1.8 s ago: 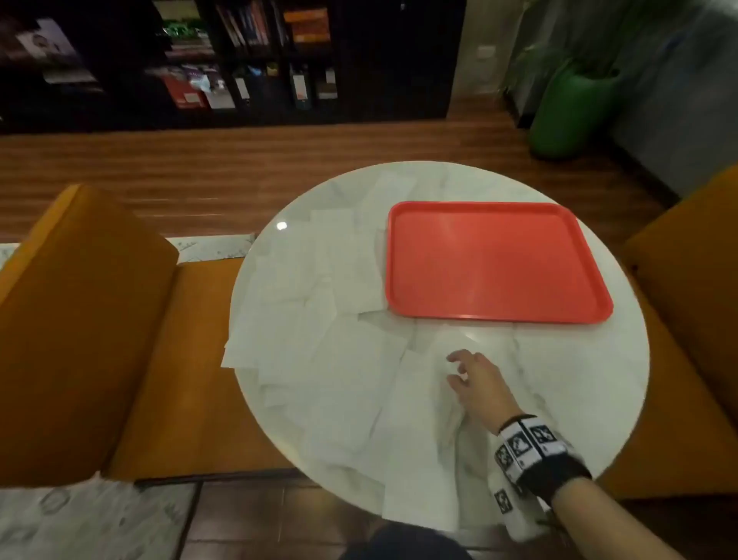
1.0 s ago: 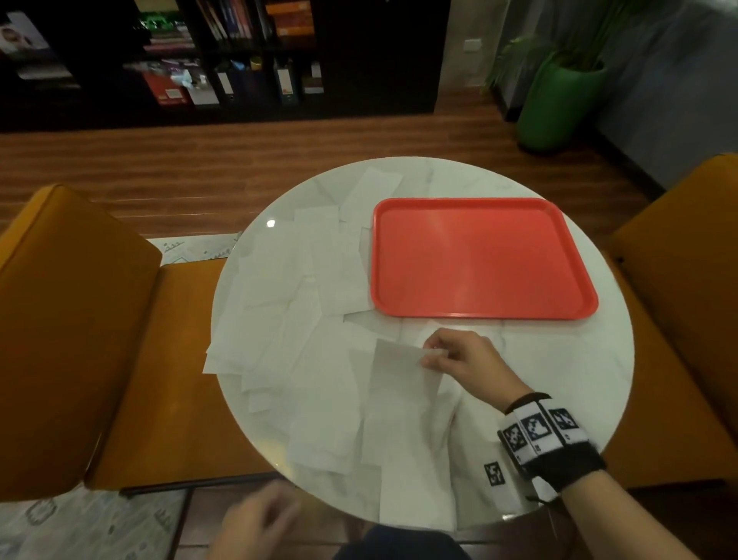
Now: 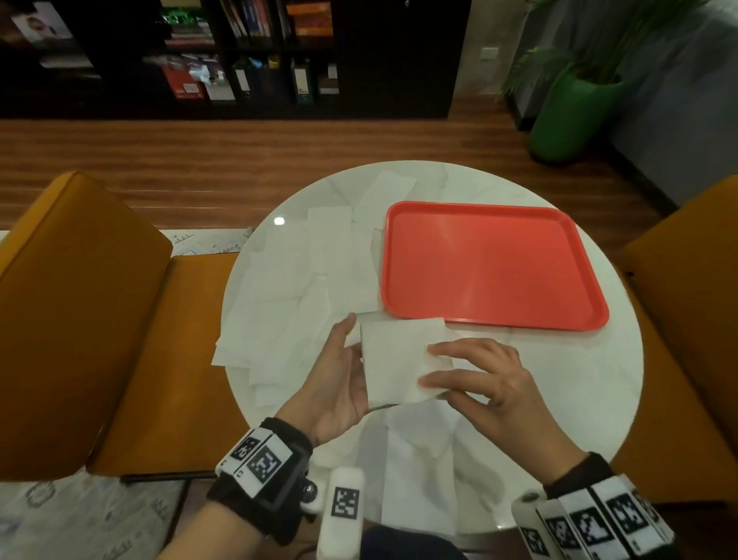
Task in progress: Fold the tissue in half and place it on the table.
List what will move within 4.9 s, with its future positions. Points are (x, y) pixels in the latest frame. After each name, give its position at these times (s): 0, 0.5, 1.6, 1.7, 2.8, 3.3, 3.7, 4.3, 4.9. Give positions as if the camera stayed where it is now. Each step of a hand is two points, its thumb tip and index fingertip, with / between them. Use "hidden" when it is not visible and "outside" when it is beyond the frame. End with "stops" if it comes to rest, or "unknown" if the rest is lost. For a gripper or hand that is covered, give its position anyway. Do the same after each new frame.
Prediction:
white paper tissue: (404, 360) (403, 361) (418, 383) (421, 385) (432, 399) (419, 407) (430, 408) (435, 409) (476, 373)
left hand: (358, 316)/(402, 338) (397, 347)/(410, 342) (430, 365)/(413, 338) (432, 362)/(421, 355) (412, 379)/(395, 361) (420, 420)/(415, 395) (421, 411)/(413, 386) (428, 390)/(425, 367) (460, 344)/(461, 341)
right hand: (442, 388)/(422, 382) (443, 386)/(421, 376) (421, 374)/(423, 367) (424, 368)/(425, 364) (449, 367)/(450, 362) (419, 402)/(421, 370) (448, 388)/(452, 392) (478, 395)/(479, 371) (523, 368)/(518, 367)

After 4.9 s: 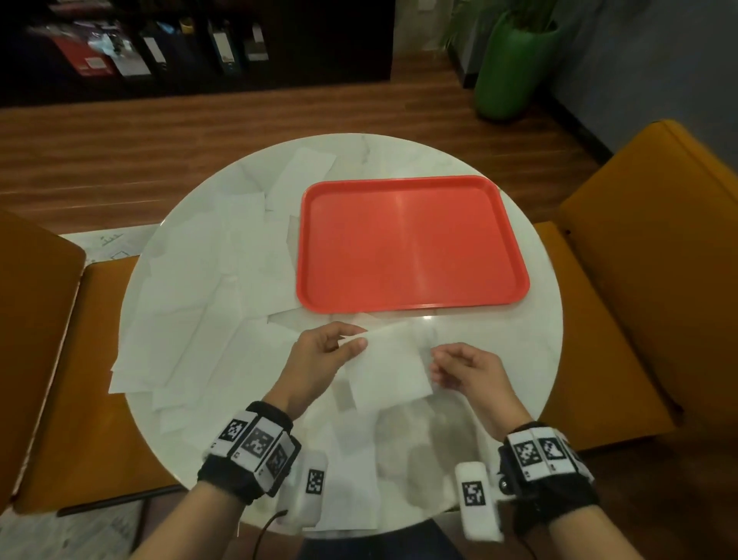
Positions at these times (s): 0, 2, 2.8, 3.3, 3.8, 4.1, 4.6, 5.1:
white paper tissue: (386, 368) (454, 354) stops
white paper tissue: hidden hidden (341, 384) (344, 398) (346, 405) (340, 403) (335, 399) (349, 402)

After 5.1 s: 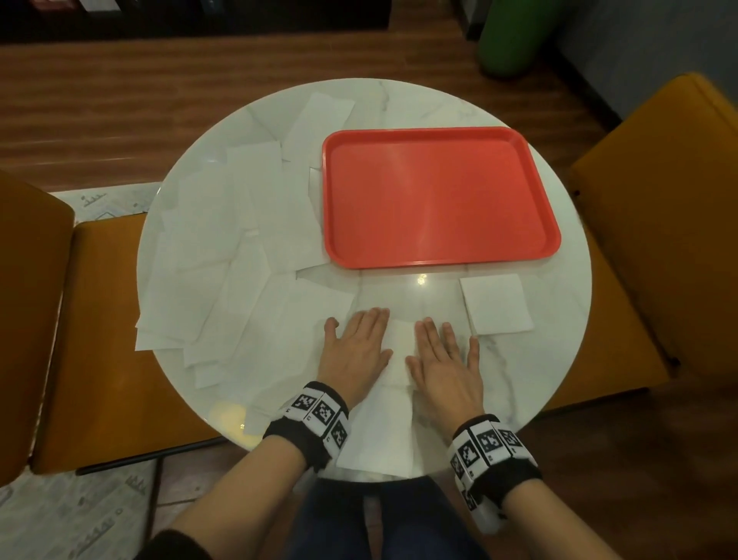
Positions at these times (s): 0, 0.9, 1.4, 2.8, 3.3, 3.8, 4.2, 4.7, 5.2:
white paper tissue: (398, 352) (428, 346) (428, 344) (508, 290) (505, 295) (501, 300) stops
white paper tissue: (379, 425) (379, 425) (379, 425) (379, 425) (379, 425) (379, 425) (379, 425) (391, 370) (382, 380)
left hand: (391, 350)/(383, 316) (420, 328)/(418, 317) (416, 314)/(408, 308) (280, 332)/(289, 327) unknown
right hand: (416, 356)/(421, 319) (451, 334)/(448, 338) (446, 331)/(448, 325) (528, 289)/(522, 294) unknown

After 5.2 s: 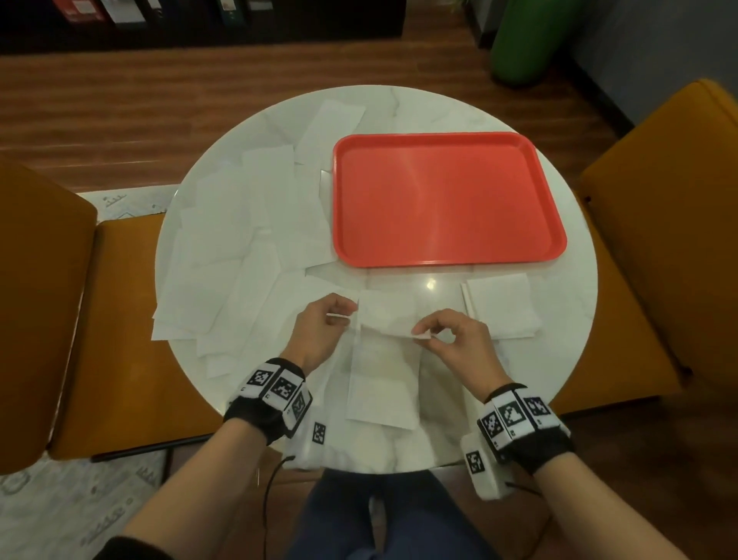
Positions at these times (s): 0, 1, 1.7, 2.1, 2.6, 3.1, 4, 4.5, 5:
white paper tissue: (385, 372) (367, 392) (377, 393) (382, 395) (501, 313) (503, 310) stops
white paper tissue: (386, 312) (386, 312) (386, 312) (386, 312) (386, 312) (386, 312) (395, 346) (398, 357) (403, 373)
left hand: (336, 325)/(356, 312) (370, 379)/(377, 367) (378, 366)/(372, 347) (387, 366)/(381, 361) (356, 341)/(362, 334) unknown
right hand: (419, 342)/(415, 335) (372, 381)/(376, 345) (403, 389)/(411, 351) (405, 383)/(418, 338) (519, 314)/(511, 319) unknown

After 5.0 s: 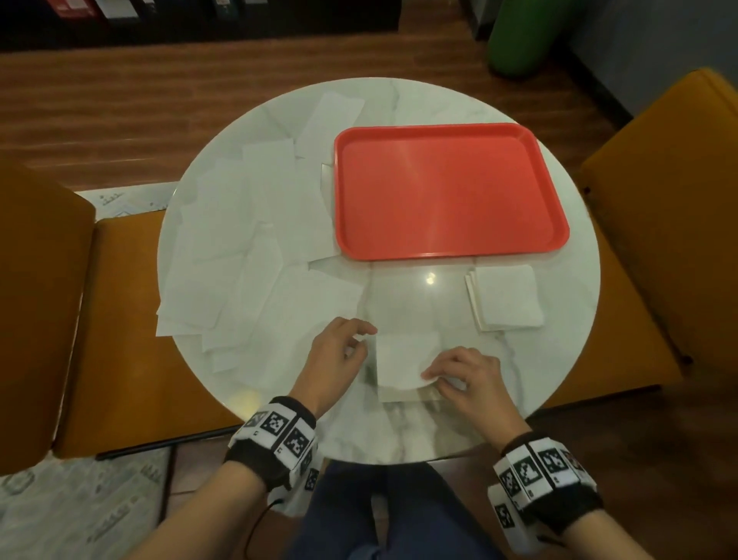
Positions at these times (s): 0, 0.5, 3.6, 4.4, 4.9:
white paper tissue: (408, 365) (415, 368) (501, 292) stops
white paper tissue: (300, 329) (300, 329) hidden (333, 344) (380, 350)
left hand: (363, 340)/(377, 330) (395, 399)/(395, 362) unknown
right hand: (433, 383)/(422, 379) (448, 397)/(428, 379) unknown

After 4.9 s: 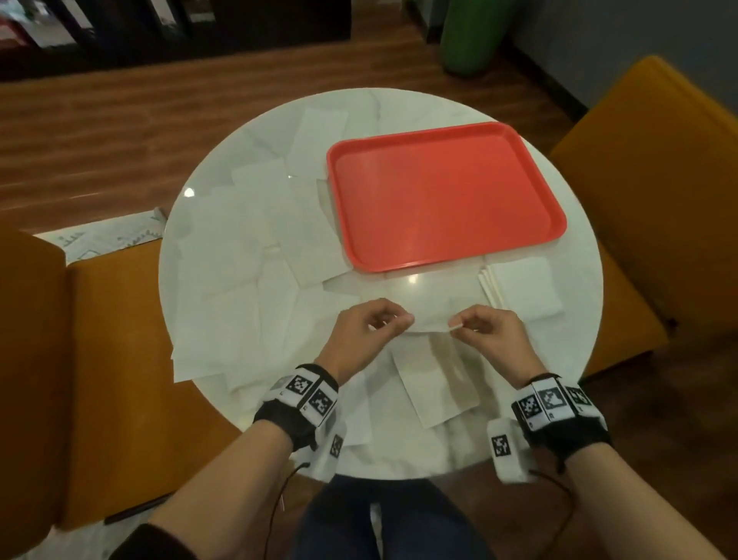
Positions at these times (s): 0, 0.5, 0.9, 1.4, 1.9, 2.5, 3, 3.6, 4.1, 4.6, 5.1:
white paper tissue: (434, 364) (446, 385) (448, 391) (436, 396) (439, 400) (477, 332) (540, 279) (535, 281) stops
white paper tissue: (323, 341) (323, 341) (323, 341) (323, 341) (323, 341) (323, 341) (323, 341) (323, 341) (323, 341) (351, 328) (385, 312)
left hand: (408, 317)/(406, 318) (428, 358)/(424, 338) (428, 387)/(433, 363) (426, 395)/(428, 382) (430, 372)/(419, 362) (469, 304)/(465, 304) (325, 300)/(329, 295) unknown
right hand: (452, 335)/(451, 327) (476, 392)/(471, 391) (482, 395)/(472, 391) (434, 388)/(426, 352) (450, 382)/(450, 343) (504, 309)/(492, 306) (563, 273)/(558, 276) unknown

